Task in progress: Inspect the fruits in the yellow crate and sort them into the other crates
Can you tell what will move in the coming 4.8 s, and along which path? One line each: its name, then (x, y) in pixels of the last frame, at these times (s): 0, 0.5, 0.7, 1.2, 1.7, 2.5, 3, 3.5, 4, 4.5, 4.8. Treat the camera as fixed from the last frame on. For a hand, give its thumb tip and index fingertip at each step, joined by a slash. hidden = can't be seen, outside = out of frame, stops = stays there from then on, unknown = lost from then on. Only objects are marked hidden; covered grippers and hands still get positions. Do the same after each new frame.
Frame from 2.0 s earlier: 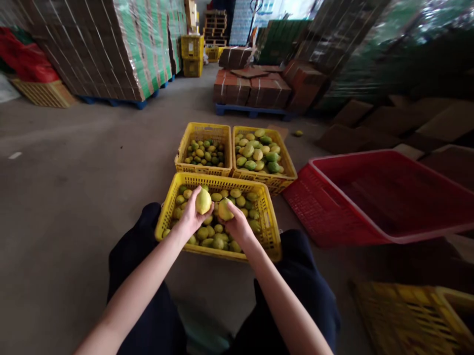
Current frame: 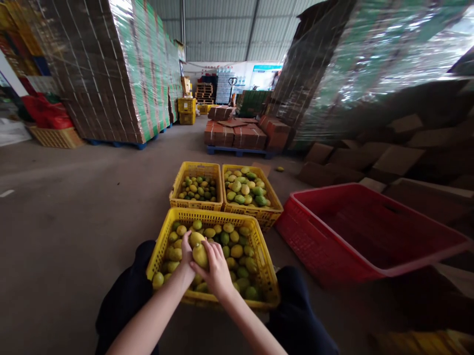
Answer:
small yellow lemon: (196, 239) (191, 236) (195, 233) (195, 237) (193, 237) (191, 239) (194, 234) (178, 240) (167, 241) (197, 247) (211, 259)
large yellow-green lemon: (200, 255) (228, 243) (227, 247) (233, 250) (232, 250) (230, 251) (232, 248) (230, 246) (226, 252) stops
left hand: (190, 231)/(195, 236) (187, 228)/(192, 225) (192, 227)/(196, 222) (188, 229)/(190, 225) (186, 228)/(190, 228) (183, 228)/(188, 228) (188, 226)/(195, 225) (174, 228)/(182, 229) (162, 235)/(174, 231) (193, 236)/(203, 239) (213, 246)/(215, 248)
right hand: (192, 262)/(199, 242) (230, 233)/(226, 235) (231, 237)/(226, 236) (236, 241)/(234, 240) (234, 241)/(231, 239) (234, 241)/(232, 242) (235, 242)/(232, 241) (231, 239)/(226, 237) (229, 244)/(225, 239) (231, 240)/(223, 238) (228, 239)/(225, 240)

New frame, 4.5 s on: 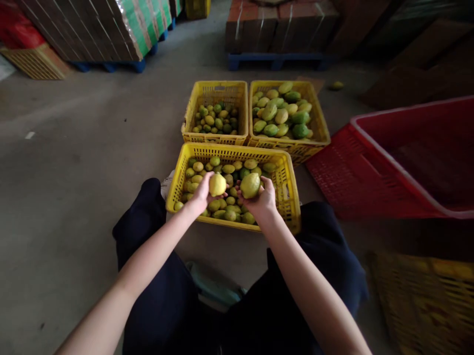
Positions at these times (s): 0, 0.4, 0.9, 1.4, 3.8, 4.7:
small yellow lemon: (217, 184) (233, 196) (225, 196) (222, 192) (224, 185) (227, 166)
large yellow-green lemon: (250, 185) (251, 187) (242, 190) (248, 191) (243, 186) (251, 170)
left hand: (212, 174)/(224, 176) (237, 184)/(238, 186) (229, 185)/(225, 188) (214, 176)/(221, 178) (220, 171)/(226, 182) (229, 172)/(222, 153)
right hand: (258, 177)/(249, 175) (255, 176)/(250, 177) (247, 177)/(242, 179) (254, 182)/(245, 181) (248, 168)/(242, 180) (257, 169)/(252, 167)

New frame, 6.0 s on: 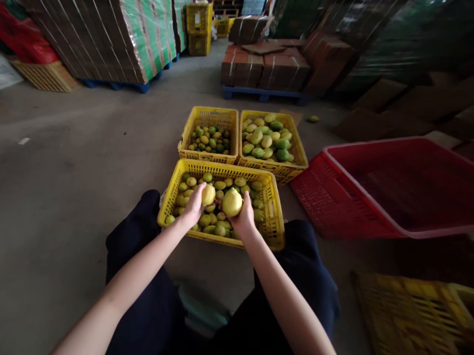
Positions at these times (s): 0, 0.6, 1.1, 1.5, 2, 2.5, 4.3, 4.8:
small yellow lemon: hidden (198, 194) (204, 196) (207, 200) (201, 191) (197, 193) hidden hidden
large yellow-green lemon: (232, 203) (233, 203) (230, 207) (228, 210) (238, 201) (237, 203) (254, 208) (265, 199)
right hand: (242, 188)/(231, 193) (235, 199)/(228, 196) (233, 187)/(226, 197) (234, 189)/(226, 202) (240, 189)/(234, 185) (243, 192)/(236, 187) (258, 198)/(256, 195) (263, 188)/(264, 188)

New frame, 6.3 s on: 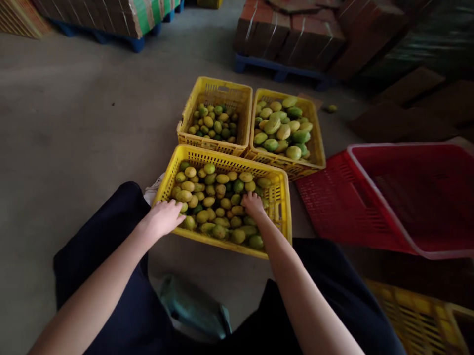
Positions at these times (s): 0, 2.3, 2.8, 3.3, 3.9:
smooth bright yellow lemon: hidden (220, 197) (208, 189) (211, 194) (216, 199)
large bumpy yellow lemon: hidden (253, 212) (233, 201) (233, 210) (242, 207)
left hand: (183, 215)/(179, 210) (219, 170)/(224, 194) (203, 169)/(210, 181) unknown
right hand: (247, 206)/(242, 201) (259, 193)/(249, 192) (234, 208)/(233, 186) (241, 184)/(224, 202) (261, 188)/(242, 199)

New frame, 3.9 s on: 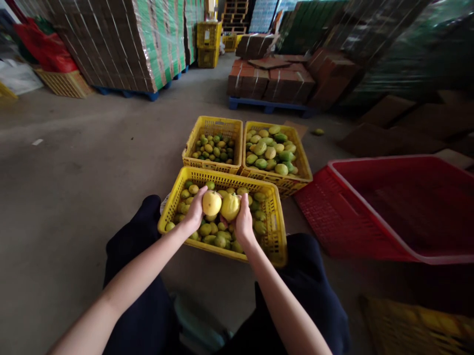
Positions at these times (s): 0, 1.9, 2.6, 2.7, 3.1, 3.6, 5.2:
smooth bright yellow lemon: (211, 203) (209, 200) (205, 198) (206, 201) (208, 206) (203, 198) hidden
left hand: (205, 184)/(212, 191) (204, 189)/(212, 194) (203, 185)/(214, 191) (204, 188)/(216, 192) (204, 194)/(210, 195) (199, 193)/(208, 193) unknown

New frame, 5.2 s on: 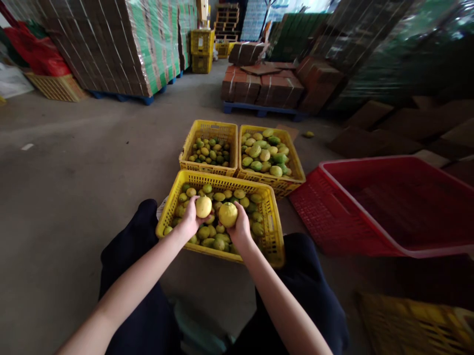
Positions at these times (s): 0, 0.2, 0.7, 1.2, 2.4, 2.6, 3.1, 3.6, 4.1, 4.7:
smooth bright yellow lemon: hidden (206, 209) (209, 213) (209, 213) (203, 203) (200, 202) (208, 204) (207, 205) (209, 207) (208, 216)
large bumpy yellow lemon: (228, 215) (227, 215) (227, 218) (228, 218) (236, 212) (234, 212) (232, 212) (232, 214) (236, 215) (240, 227)
right hand: (233, 198)/(229, 205) (235, 197)/(229, 206) (236, 195)/(229, 210) (235, 199)/(227, 207) (238, 199)/(229, 197) (240, 199)/(236, 195) (241, 202)/(234, 196) (236, 202)/(233, 199) (238, 198)/(234, 201) (236, 203)/(235, 217)

